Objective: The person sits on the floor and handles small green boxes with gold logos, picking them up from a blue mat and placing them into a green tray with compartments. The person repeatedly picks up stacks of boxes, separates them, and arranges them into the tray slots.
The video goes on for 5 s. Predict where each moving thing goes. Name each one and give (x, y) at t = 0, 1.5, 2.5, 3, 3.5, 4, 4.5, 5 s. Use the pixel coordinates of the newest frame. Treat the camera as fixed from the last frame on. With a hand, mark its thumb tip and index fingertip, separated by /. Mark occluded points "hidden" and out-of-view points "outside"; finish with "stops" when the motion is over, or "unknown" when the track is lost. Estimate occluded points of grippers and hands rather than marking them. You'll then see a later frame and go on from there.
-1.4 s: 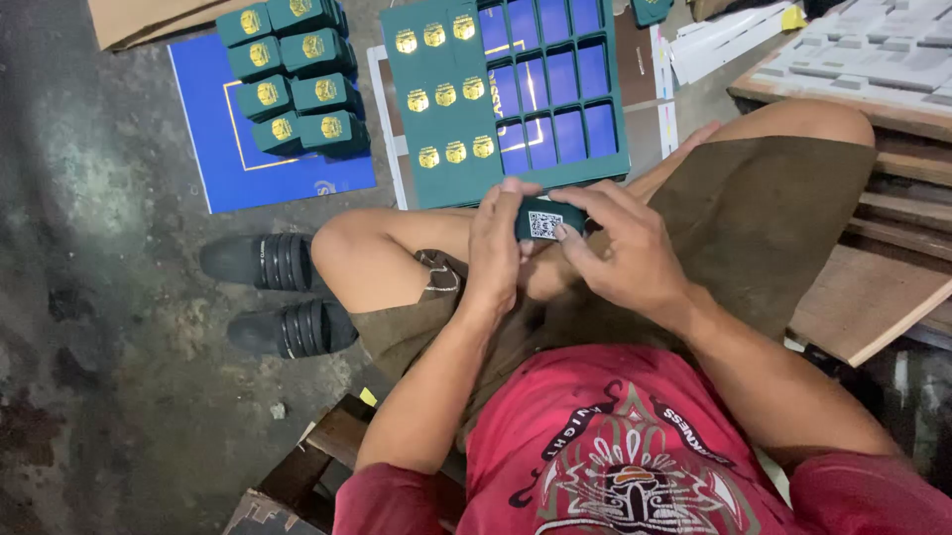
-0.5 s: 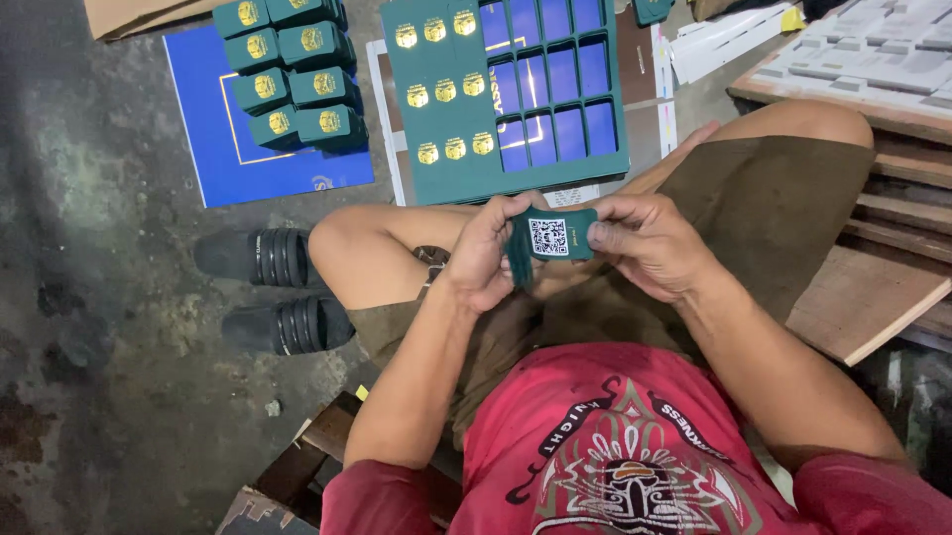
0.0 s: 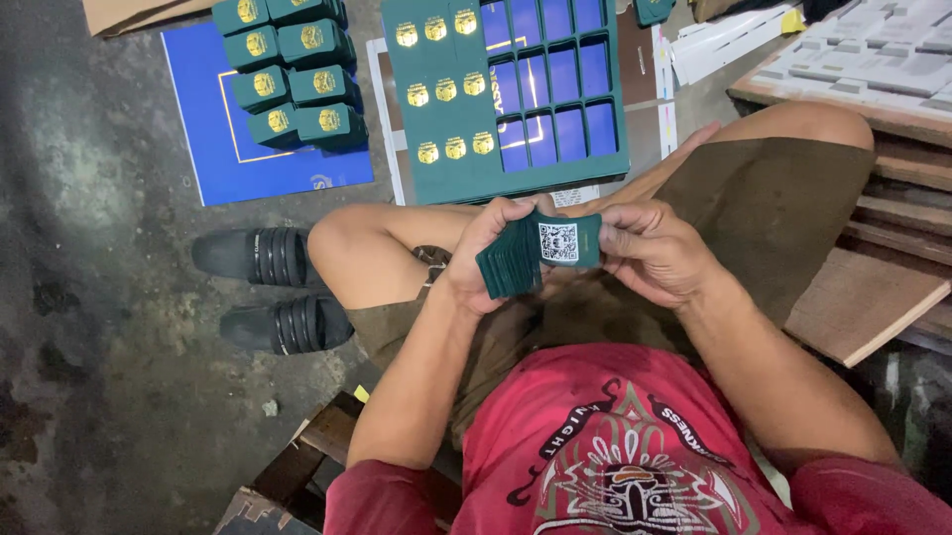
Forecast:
stack of green tags with gold logos and QR codes: (538, 248) (553, 238) (562, 230) (542, 212) (492, 218) (510, 202) (512, 188) (480, 183)
pair of green tags with QR codes: hidden hidden hidden (564, 184) (561, 107) (499, 100) (488, 118) outside
left hand: (526, 203)/(534, 227) (518, 197)/(545, 203) (524, 195)/(551, 204) (506, 188)/(512, 171) (461, 204)/(480, 210) (457, 164)/(482, 147) (456, 160)/(475, 148) (429, 182)/(450, 176)
right hand: (600, 230)/(590, 232) (595, 241)/(591, 207) (598, 213)/(598, 197) (614, 178)/(607, 180) (611, 70)/(611, 88) (557, 44)/(556, 41) (554, 71)/(553, 63) outside

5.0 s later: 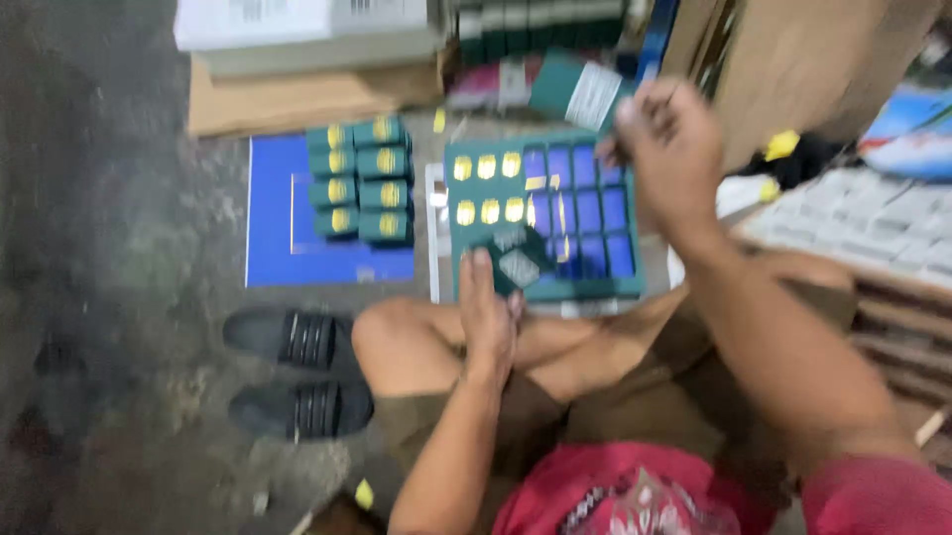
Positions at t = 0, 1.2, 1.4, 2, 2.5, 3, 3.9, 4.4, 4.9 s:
stack of green tags with gold logos and QR codes: (519, 262) (479, 291) (477, 292) (464, 304) (462, 304) (467, 299) (554, 306) (578, 332) (578, 311)
pair of green tags with QR codes: (579, 92) outside hidden hidden hidden hidden hidden hidden hidden
loose green tag with gold logo: (663, 138) (663, 138) (663, 138) (663, 138) (664, 132) (667, 129) (642, 231) (608, 302) hidden
left hand: (479, 255)/(493, 253) (447, 286)/(455, 277) (450, 290)/(456, 281) (434, 279)/(456, 291) (445, 281)/(460, 280) (448, 281)/(464, 283) (507, 279)/(530, 268) (549, 315)/(566, 273) (523, 287)/(549, 275)
right hand: (625, 115)/(634, 104) outside outside (654, 55)/(644, 50) (683, 156)/(678, 152) (673, 156)/(682, 136) (659, 256)/(640, 234) (628, 311)/(599, 289) (582, 373)/(568, 290)

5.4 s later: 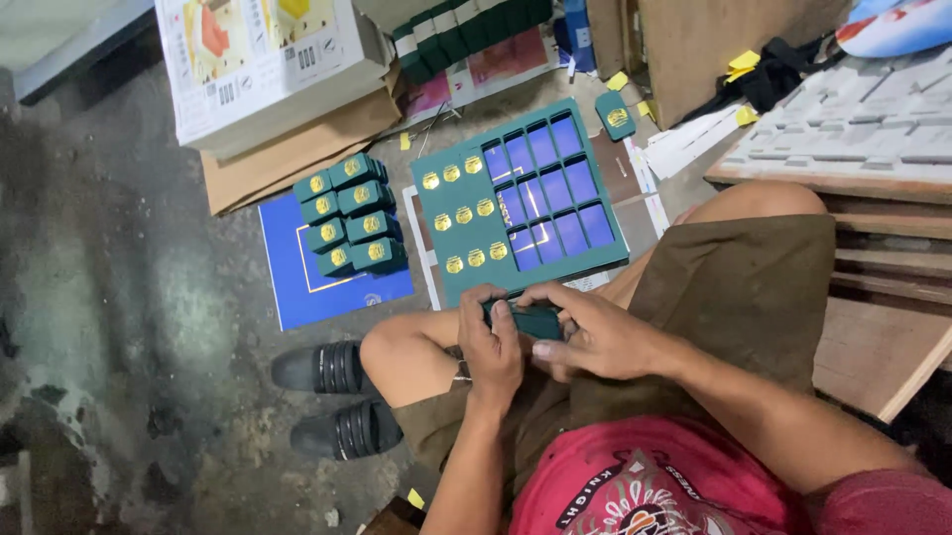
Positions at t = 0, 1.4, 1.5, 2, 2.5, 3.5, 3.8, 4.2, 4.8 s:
stack of green tags with gold logos and QR codes: (528, 320) (534, 313) (536, 317) (526, 330) (529, 335) (527, 337) (527, 336) (526, 335) (509, 336)
left hand: (502, 302)/(505, 296) (508, 283)/(518, 296) (506, 287)/(527, 314) (508, 293)/(515, 330) (520, 300)/(525, 328) (527, 299)/(535, 319) (524, 300)/(533, 321) (518, 298)/(529, 320) (492, 324)/(496, 316)
right hand: (544, 350)/(524, 308) (550, 327)/(543, 308) (559, 323)/(548, 309) (578, 308)/(567, 309) (582, 315)/(582, 319) (578, 311)/(577, 321) (578, 312)/(567, 317) (586, 315)/(568, 312) (541, 348)/(539, 324)

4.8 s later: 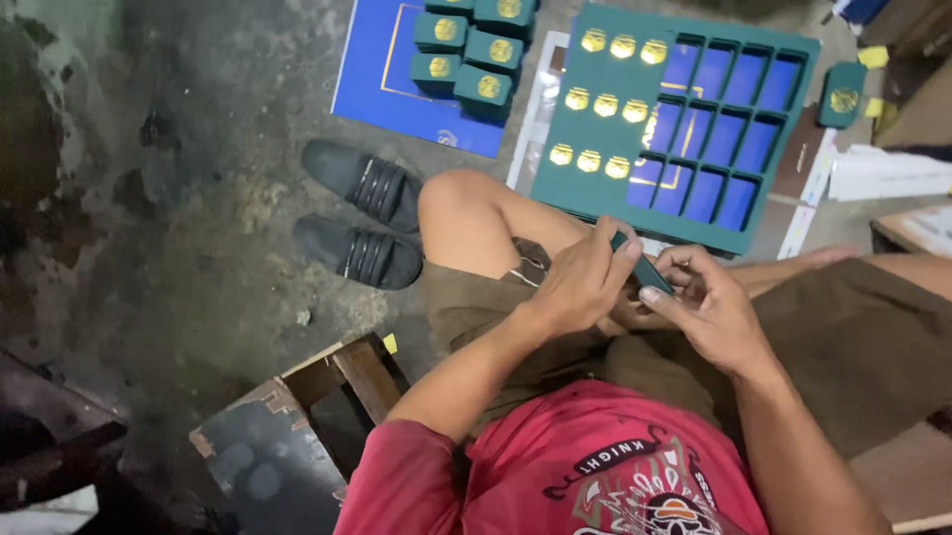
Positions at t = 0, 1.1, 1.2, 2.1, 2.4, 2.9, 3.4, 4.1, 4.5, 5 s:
stack of green tags with gold logos and QR codes: (641, 267) (420, 52) (420, 46) (432, 71) stops
left hand: (633, 246)/(628, 237) (405, 66)/(411, 61) (404, 57)/(409, 55) (405, 71)/(410, 78) (385, 62)/(368, 74) (621, 71)/(634, 52) (624, 70)/(624, 56) (619, 55)/(623, 44) (601, 53)/(583, 31) (617, 34)/(615, 33)
right hand: (650, 293)/(661, 268) (630, 207)/(637, 150) (632, 207)/(636, 150) (638, 206)/(643, 159) (662, 205)/(676, 153) (665, 90)/(689, 65) (668, 63)/(691, 77) (676, 66)/(669, 70) (679, 58)/(697, 59) (679, 57)/(679, 51)

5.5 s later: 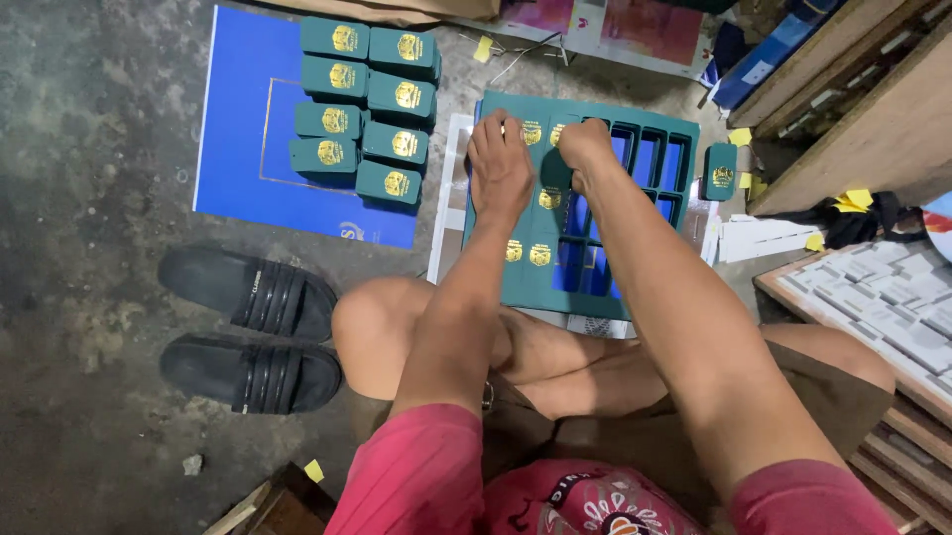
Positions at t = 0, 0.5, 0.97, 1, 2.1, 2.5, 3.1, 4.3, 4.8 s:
stack of green tags with gold logos and QR codes: (559, 146) (552, 142) (552, 142) (551, 142) (559, 127) (545, 134) (537, 138) (612, 429) (629, 440)
left hand: (521, 128)/(515, 127) (519, 134)/(523, 98) (512, 136)/(518, 101) (512, 135)/(517, 101) (566, 128)/(535, 124) (546, 121)/(526, 127) (537, 120)/(530, 120) (572, 344)/(573, 319) (586, 365)/(586, 373)
right hand: (575, 132)/(562, 139) (567, 114)/(558, 133) (564, 123)/(551, 126) (563, 122)/(550, 127) (563, 122)/(559, 123) (563, 107)/(550, 119) (558, 118)/(556, 126) (629, 426)/(645, 374) (631, 441)/(627, 420)

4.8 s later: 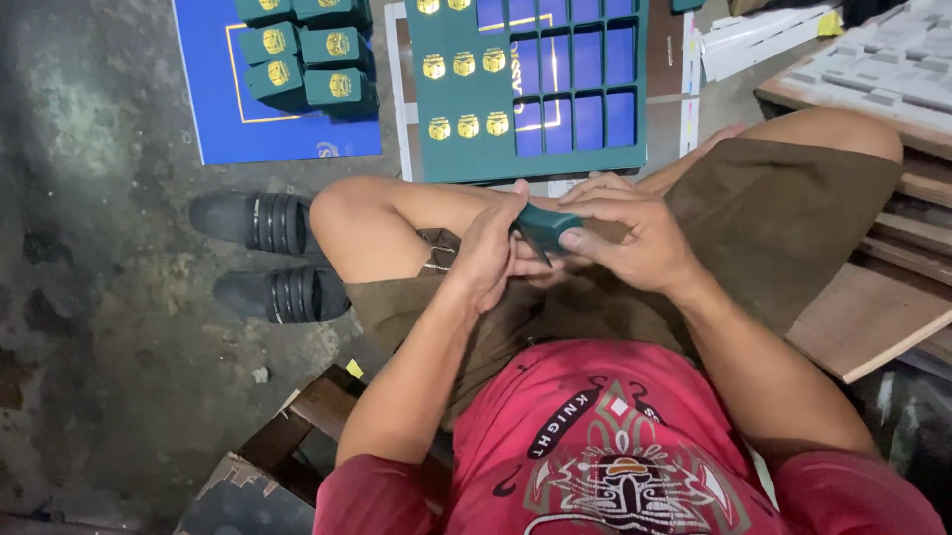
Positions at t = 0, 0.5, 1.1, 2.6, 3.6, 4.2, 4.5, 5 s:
stack of green tags with gold logos and QR codes: (546, 229) (548, 246) (537, 237) (546, 246) (536, 266) (534, 268) (533, 270) (547, 255)
left hand: (519, 186)/(542, 205) (526, 207)/(562, 247) (490, 208)/(516, 201) (511, 198)/(525, 220) (523, 216)/(542, 232) (522, 223)/(540, 235) (523, 220)/(541, 233) (523, 209)/(550, 217)
right hand: (564, 238)/(558, 221) (598, 222)/(592, 237) (605, 218)/(574, 193) (589, 242)/(580, 225) (604, 253)/(599, 249) (605, 257)/(595, 250) (606, 255)/(597, 248) (601, 242)/(584, 232)

